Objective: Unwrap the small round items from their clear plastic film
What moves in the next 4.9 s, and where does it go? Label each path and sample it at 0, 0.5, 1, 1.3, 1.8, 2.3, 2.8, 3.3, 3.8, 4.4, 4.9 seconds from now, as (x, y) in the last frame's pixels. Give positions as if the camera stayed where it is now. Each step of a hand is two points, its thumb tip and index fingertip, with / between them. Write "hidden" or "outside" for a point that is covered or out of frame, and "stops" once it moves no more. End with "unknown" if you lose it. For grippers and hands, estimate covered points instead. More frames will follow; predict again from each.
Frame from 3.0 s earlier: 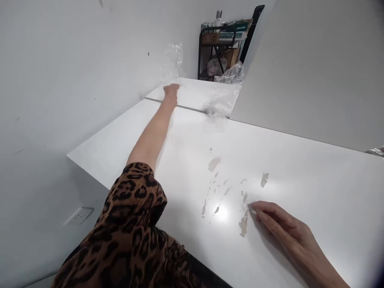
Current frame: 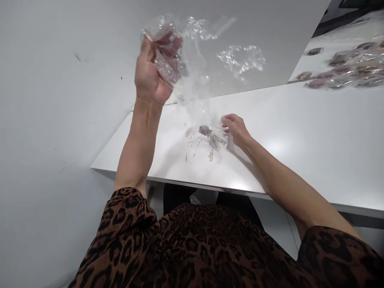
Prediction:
clear plastic film: (189, 68) (172, 112) (163, 134) (171, 130) (170, 130) (169, 133) (169, 135) (173, 133) (180, 139) (165, 116) (131, 105)
small dark round items: (208, 133) (208, 133) (199, 136) (190, 139) (194, 134) (218, 132) (316, 69) hidden hidden hidden hidden
right hand: (221, 120)/(223, 121) (216, 130)/(218, 131) (211, 135)/(218, 133) (199, 135)/(208, 139) (205, 136)/(207, 123) (230, 139)/(237, 139) (315, 60)/(322, 60) (247, 121)/(253, 118) (187, 146)/(190, 148) (201, 151)/(203, 152) (203, 151)/(201, 157)

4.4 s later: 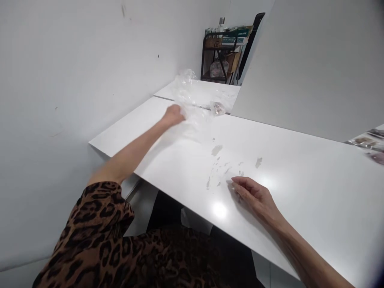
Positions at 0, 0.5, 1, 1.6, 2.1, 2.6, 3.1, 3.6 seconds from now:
clear plastic film: (191, 116) (160, 89) stops
clear plastic film: (218, 108) (219, 107) (232, 156) (241, 167) (234, 159) (245, 165) (243, 154) (247, 147)
left hand: (184, 120)/(182, 116) (215, 109)/(210, 113) (238, 162)/(226, 171) (246, 154)/(238, 149) (226, 134)/(240, 146) unknown
right hand: (236, 185)/(232, 182) (236, 185)/(228, 187) (244, 173)/(241, 172) (252, 168)/(251, 161) (235, 171)/(236, 155) (307, 148)/(300, 155) (248, 165)/(251, 155) (269, 166)/(272, 163)

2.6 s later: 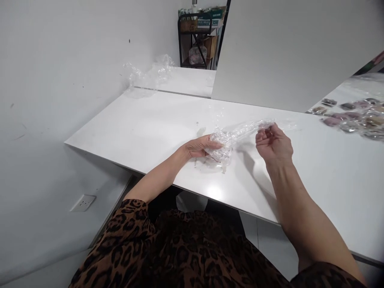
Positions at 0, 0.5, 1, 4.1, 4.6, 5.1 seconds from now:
clear plastic film: (227, 142) (223, 131) (225, 124) hidden (257, 91) (258, 124)
right hand: (273, 118)/(269, 125) (226, 140)/(230, 132) (244, 137)/(246, 135) (239, 137)/(242, 132) (262, 121)/(241, 121) (268, 130)/(225, 133)

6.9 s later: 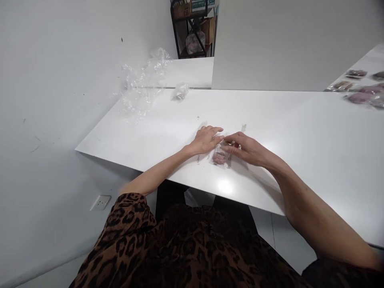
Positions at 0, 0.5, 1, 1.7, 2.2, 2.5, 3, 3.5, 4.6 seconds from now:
small pink round item: (220, 159) (223, 160) (219, 143) hidden hidden hidden hidden hidden hidden
small gold round item: (229, 144) (229, 140) (251, 124) (263, 129) (363, 81) hidden hidden hidden hidden
clear plastic film: (181, 92) (181, 92) (181, 92) (181, 92) (181, 92) (181, 92) (181, 92) (184, 94) (240, 132)
left hand: (224, 136)/(224, 132) (231, 161)/(219, 151) (224, 140)/(220, 143) (232, 124)/(236, 125) (230, 121)/(232, 123) (226, 117)/(228, 118) (181, 104)/(165, 96) (176, 91)/(180, 90) (222, 116)/(227, 122)
right hand: (221, 147)/(221, 144) (226, 144)/(229, 141) (243, 125)/(248, 126) (259, 124)/(261, 127) (332, 75)/(352, 79) (266, 132)/(269, 130) (210, 150)/(209, 150) (212, 148)/(209, 150) (247, 122)/(247, 129)

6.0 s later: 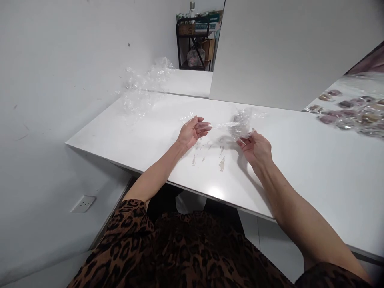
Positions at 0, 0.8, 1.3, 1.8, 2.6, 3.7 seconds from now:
clear plastic film: (237, 126) (235, 154) (220, 130) (219, 137) (232, 135) (229, 164)
left hand: (198, 112)/(204, 119) (228, 138)/(226, 132) (203, 117)/(202, 125) (207, 124)/(202, 128) (225, 139)/(220, 136) (236, 140)/(230, 146)
right hand: (249, 128)/(253, 135) (243, 125)/(247, 134) (228, 138)/(231, 128) (216, 150)/(229, 124) (230, 133)/(235, 134) (251, 121)/(249, 127)

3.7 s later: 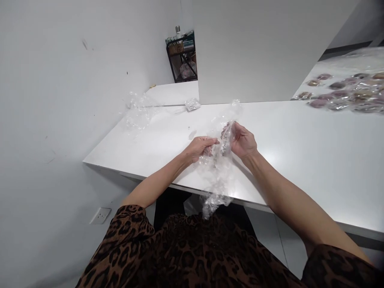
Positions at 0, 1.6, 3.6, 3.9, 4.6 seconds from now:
clear plastic film: (218, 160) hidden (165, 158) (163, 161) hidden
small golden-brown round items: hidden (219, 147) (226, 156) (311, 109) hidden
right hand: (233, 119)/(233, 124) (229, 127)/(231, 126) (222, 153)/(231, 152) (302, 94)/(313, 99) (221, 150)/(224, 143)

